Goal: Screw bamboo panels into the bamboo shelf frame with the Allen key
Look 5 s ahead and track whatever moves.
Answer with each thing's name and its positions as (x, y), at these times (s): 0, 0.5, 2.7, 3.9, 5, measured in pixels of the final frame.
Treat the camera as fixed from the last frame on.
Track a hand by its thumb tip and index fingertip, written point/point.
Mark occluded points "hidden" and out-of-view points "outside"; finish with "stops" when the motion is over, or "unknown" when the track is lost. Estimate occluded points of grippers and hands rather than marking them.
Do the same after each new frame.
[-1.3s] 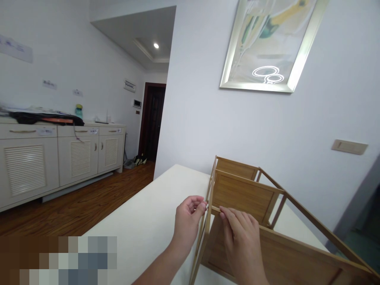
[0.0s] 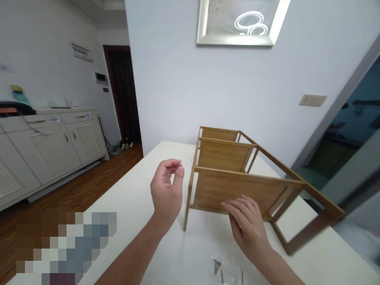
left hand: (183, 168)/(181, 165) (223, 241)/(230, 248) (300, 189)/(303, 186) (275, 194)/(284, 196) (279, 195)/(287, 195)
right hand: (232, 213)/(221, 206) (231, 268)/(224, 264) unknown

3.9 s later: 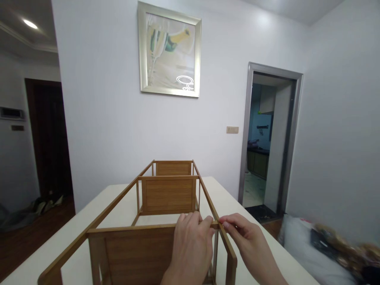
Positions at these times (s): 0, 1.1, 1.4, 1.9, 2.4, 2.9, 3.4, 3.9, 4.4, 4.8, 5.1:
left hand: (207, 224)/(214, 224) (209, 225)/(216, 222) (208, 227)/(215, 226) (208, 228)/(215, 227) (206, 228)/(215, 228) (206, 227)/(215, 229) (207, 227)/(215, 228) (209, 229)/(216, 231) (209, 229)/(217, 231) (209, 228)/(217, 229) (209, 228)/(216, 228)
right hand: (221, 220)/(218, 221) (223, 224)/(222, 222) (218, 223)/(217, 226) (218, 225)/(217, 226) (217, 224)/(218, 226) (218, 224)/(219, 227) (221, 225)/(223, 228) (223, 225)/(224, 228) (221, 224)/(221, 226) (222, 215)/(224, 240) (225, 215)/(223, 231)

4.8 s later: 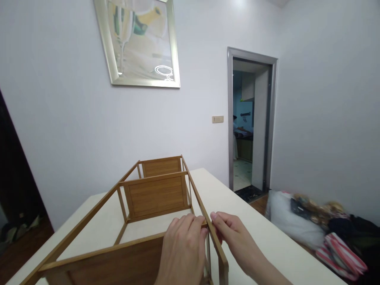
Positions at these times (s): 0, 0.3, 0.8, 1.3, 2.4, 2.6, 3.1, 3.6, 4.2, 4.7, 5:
right hand: (212, 210)/(216, 234) (214, 209)/(214, 224) (210, 220)/(213, 227) (214, 209)/(215, 230) (212, 213)/(215, 227) (210, 221)/(213, 225) (209, 213)/(216, 233) (211, 217)/(216, 229) (211, 215)/(217, 232) (211, 216)/(214, 231) (211, 214)/(217, 233)

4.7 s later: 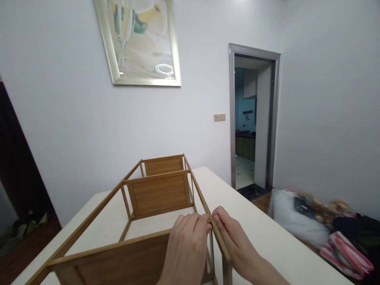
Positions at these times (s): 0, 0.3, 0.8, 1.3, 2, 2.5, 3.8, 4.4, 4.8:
left hand: (207, 222)/(212, 224) (206, 223)/(213, 224) (205, 224)/(211, 223) (205, 224)/(212, 222) (206, 224)/(212, 221) (204, 225)/(211, 223) outside outside outside
right hand: (214, 215)/(217, 229) (214, 213)/(220, 231) (215, 216)/(218, 228) (214, 215)/(218, 230) (215, 217)/(217, 228) (214, 217)/(216, 231) outside/(211, 284) outside outside

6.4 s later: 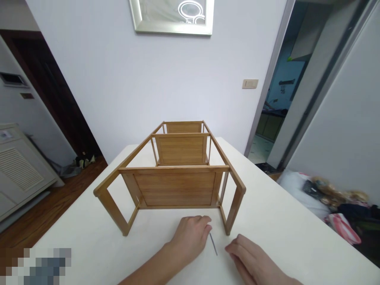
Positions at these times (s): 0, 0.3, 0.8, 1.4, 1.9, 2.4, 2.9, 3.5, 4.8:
small metal screw: hidden (238, 212) (227, 212) (227, 212) hidden hidden hidden hidden (225, 211)
left hand: (208, 224)/(212, 222) (216, 214)/(219, 204) (215, 213)/(216, 213) (210, 214)/(213, 207) (213, 210)/(217, 203) (214, 211)/(217, 202) (215, 211)/(217, 204) (212, 211)/(218, 205) (211, 213)/(214, 206)
right hand: (238, 254)/(225, 252) (239, 210)/(237, 211) (232, 211)/(232, 213) (231, 211)/(231, 213) (229, 209)/(227, 213) (224, 209)/(224, 212) (224, 208)/(225, 213) (227, 209)/(227, 212) (229, 212)/(226, 212)

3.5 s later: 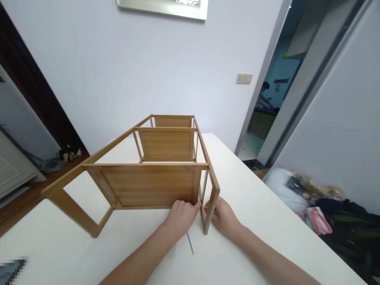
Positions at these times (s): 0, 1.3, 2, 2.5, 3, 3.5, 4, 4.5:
left hand: (192, 209)/(199, 203) (192, 210)/(196, 203) (193, 210)/(194, 212) (193, 210)/(198, 206) stops

